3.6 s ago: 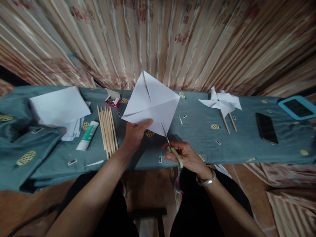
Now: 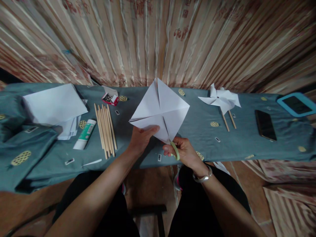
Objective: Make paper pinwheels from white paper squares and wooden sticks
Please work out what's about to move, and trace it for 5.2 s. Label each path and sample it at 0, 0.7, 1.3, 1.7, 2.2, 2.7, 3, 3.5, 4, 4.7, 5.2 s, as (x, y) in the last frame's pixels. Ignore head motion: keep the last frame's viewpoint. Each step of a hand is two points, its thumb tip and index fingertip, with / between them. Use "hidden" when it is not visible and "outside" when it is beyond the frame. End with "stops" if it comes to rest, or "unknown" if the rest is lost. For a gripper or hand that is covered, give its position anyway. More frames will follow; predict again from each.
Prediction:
white paper square with diagonal cuts: (160, 113) (159, 113) (147, 105) (168, 129) (169, 118) (160, 119) (148, 108) (143, 102) (148, 104) (150, 106) (150, 107)
green-handled scissors: (170, 141) (170, 140) (189, 139) (201, 121) (193, 123) (185, 124) (175, 136) (167, 149) (167, 145) stops
left hand: (160, 127)/(157, 125) (160, 127)/(157, 125) (149, 119)/(145, 111) (160, 138)/(161, 135) (162, 126)/(167, 123) (165, 132)/(161, 127) (153, 119)/(149, 115) (150, 115)/(144, 109) (155, 119)/(150, 116) (155, 121)/(151, 120) (156, 121)/(151, 120)
right hand: (161, 149)/(166, 152) (160, 148)/(164, 151) (183, 146)/(181, 144) (189, 129)/(190, 123) (181, 125)/(182, 124) (173, 128)/(174, 128) (169, 137)/(165, 140) (162, 159)/(161, 158) (161, 153)/(162, 156) stops

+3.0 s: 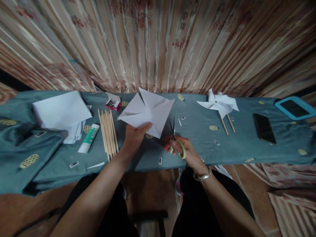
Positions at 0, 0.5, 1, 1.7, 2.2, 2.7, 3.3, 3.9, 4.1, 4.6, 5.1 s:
white paper square with diagonal cuts: (149, 113) (144, 107) (148, 109) (150, 111) (150, 112) (150, 111) (150, 111) (153, 113) (153, 113) (155, 115) (156, 116)
green-handled scissors: (175, 139) (167, 152) (168, 148) (168, 148) (168, 148) (168, 148) stops
left hand: (154, 123)/(149, 120) (151, 120)/(145, 114) (155, 123)/(151, 120) (156, 125)/(151, 124) (157, 125)/(152, 124) (156, 124)/(151, 122) (156, 124)/(151, 121) (158, 126)/(154, 125) (158, 126)/(153, 125) (160, 128)/(156, 127) (161, 129)/(158, 125)
right hand: (169, 141)/(165, 143) (162, 161)/(162, 161) (161, 156)/(162, 159) (162, 154)/(162, 158) (161, 156)/(162, 157) (160, 157)/(161, 156) (159, 158)/(161, 155) (160, 156)/(162, 155) (159, 156)/(162, 155) stops

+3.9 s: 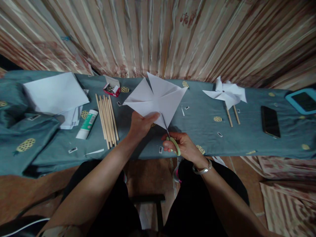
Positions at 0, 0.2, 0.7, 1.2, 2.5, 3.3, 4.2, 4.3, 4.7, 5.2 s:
white paper square with diagonal cuts: (155, 99) (155, 100) (157, 101) (158, 103) (160, 105) (160, 106) (160, 107) (160, 107) (152, 103) (159, 118)
green-handled scissors: (169, 136) (169, 136) (170, 135) (170, 135) (170, 134) (170, 133) (170, 133) (170, 133) (178, 142) (197, 127)
left hand: (160, 114)/(156, 113) (160, 114)/(155, 113) (162, 116)/(157, 115) (163, 118)/(159, 113) (164, 120)/(160, 115) (164, 120)/(161, 115) (164, 121)/(161, 115) (164, 120)/(161, 115) (157, 115)/(154, 110) (165, 128)/(161, 122)
right hand: (161, 145)/(162, 145) (161, 144)/(162, 144) (161, 143)/(164, 144) (161, 142)/(164, 144) (161, 140)/(166, 144) (161, 139)/(166, 145) (161, 138)/(166, 145) (160, 138)/(165, 144) (173, 152)/(173, 145) (200, 133)/(203, 127)

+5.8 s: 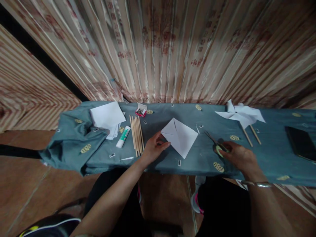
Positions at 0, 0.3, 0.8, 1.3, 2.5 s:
green and white glue stick: (124, 136) (124, 136) (123, 137) (171, 145) (188, 130)
white glue stick cap: (120, 144) (119, 143) (118, 143) (160, 150) (155, 130)
left hand: (170, 143)/(168, 133) (139, 131)/(139, 125) (122, 142)/(121, 139) (168, 149)/(166, 147) (156, 132)/(158, 127)
right hand: (218, 149)/(221, 146) (217, 148)/(221, 145) (216, 140)/(218, 136) (177, 153)/(175, 143) (181, 132)/(183, 132)

